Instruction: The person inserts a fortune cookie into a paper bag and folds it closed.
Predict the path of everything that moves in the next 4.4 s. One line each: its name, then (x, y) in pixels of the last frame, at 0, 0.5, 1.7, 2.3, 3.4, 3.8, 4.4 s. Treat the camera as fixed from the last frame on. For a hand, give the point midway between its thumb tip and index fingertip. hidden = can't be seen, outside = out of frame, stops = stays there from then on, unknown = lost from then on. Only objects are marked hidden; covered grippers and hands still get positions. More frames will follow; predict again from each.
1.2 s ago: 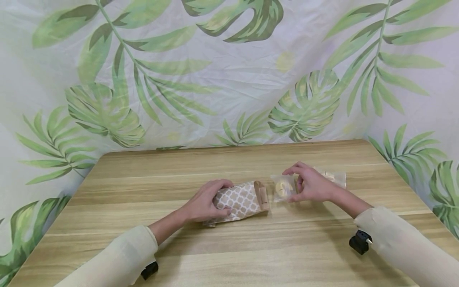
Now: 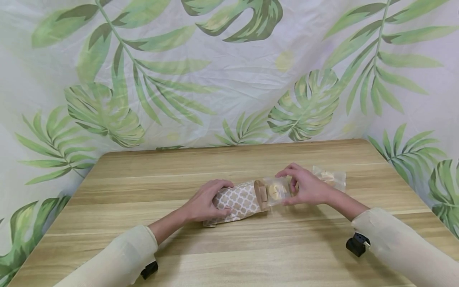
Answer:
fortune cookie in clear wrapper: (276, 191) (272, 194) (268, 196) (267, 196) (261, 194) stops
right hand: (270, 190) (265, 192) (259, 193) (261, 193) (256, 191) stops

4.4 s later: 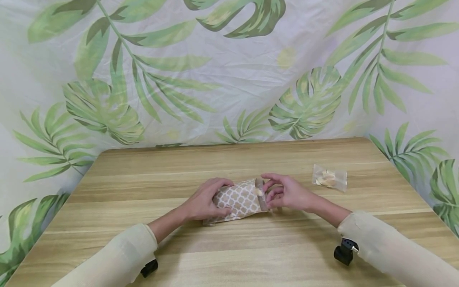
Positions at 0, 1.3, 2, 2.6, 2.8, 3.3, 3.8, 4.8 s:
right hand: (256, 190) (250, 194) (249, 196) (255, 192) (259, 190) (269, 186) (282, 179) (301, 173)

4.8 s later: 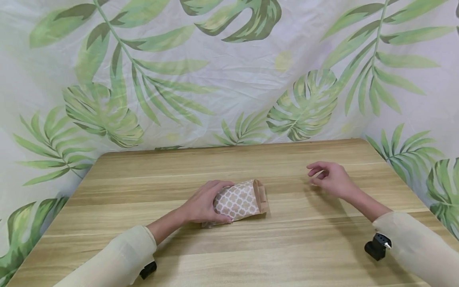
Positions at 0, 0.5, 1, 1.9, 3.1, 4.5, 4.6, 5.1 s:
fortune cookie in clear wrapper: (327, 178) (327, 178) (322, 176) (320, 185) (312, 185) (297, 185) (296, 184) (292, 184)
right hand: (299, 174) (309, 167) (314, 170) (312, 177) (305, 184) (291, 184) (290, 184) (287, 181)

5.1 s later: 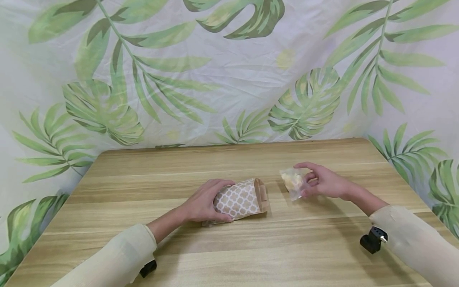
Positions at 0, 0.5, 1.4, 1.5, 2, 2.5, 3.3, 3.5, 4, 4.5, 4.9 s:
fortune cookie in clear wrapper: (294, 183) (285, 186) (269, 191) (266, 192) (263, 191) (264, 191) (259, 191) (259, 191) (259, 192) stops
right hand: (288, 180) (280, 183) (265, 187) (263, 186) (257, 188) (258, 187) (253, 188) (258, 187) (258, 187) (255, 190) (253, 192)

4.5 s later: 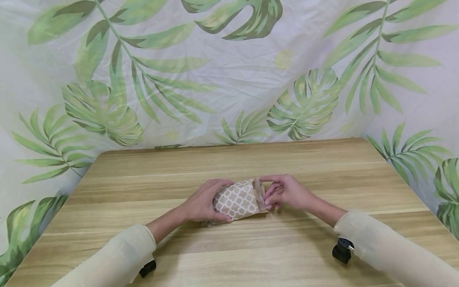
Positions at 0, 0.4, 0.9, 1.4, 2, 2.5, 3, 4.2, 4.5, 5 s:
patterned brown paper bag: (235, 201) (234, 201) (234, 201) (234, 201) (235, 200) (236, 202) (239, 204) (246, 205) (246, 204) (248, 191)
left hand: (225, 199) (225, 199) (225, 199) (225, 199) (225, 198) (224, 188) (226, 189) (226, 184) (227, 182) (229, 175)
right hand: (254, 190) (252, 192) (248, 193) (247, 194) (250, 193) (258, 188) (259, 188) (250, 183) (249, 181) (254, 173)

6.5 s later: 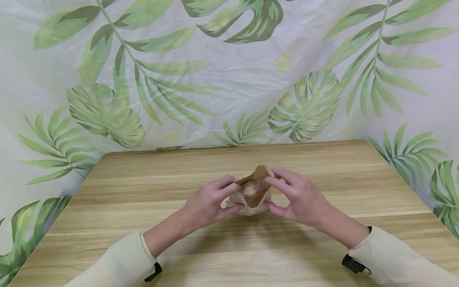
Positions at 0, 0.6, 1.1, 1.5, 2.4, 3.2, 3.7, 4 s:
fortune cookie in clear wrapper: (250, 189) (252, 196) (252, 197) (252, 188) (251, 179) stops
left hand: (234, 199) (235, 204) (237, 203) (236, 193) (241, 187) (242, 193) (244, 182) (243, 176)
right hand: (256, 190) (258, 194) (258, 195) (257, 188) (248, 185) (248, 192) (248, 178) (250, 171)

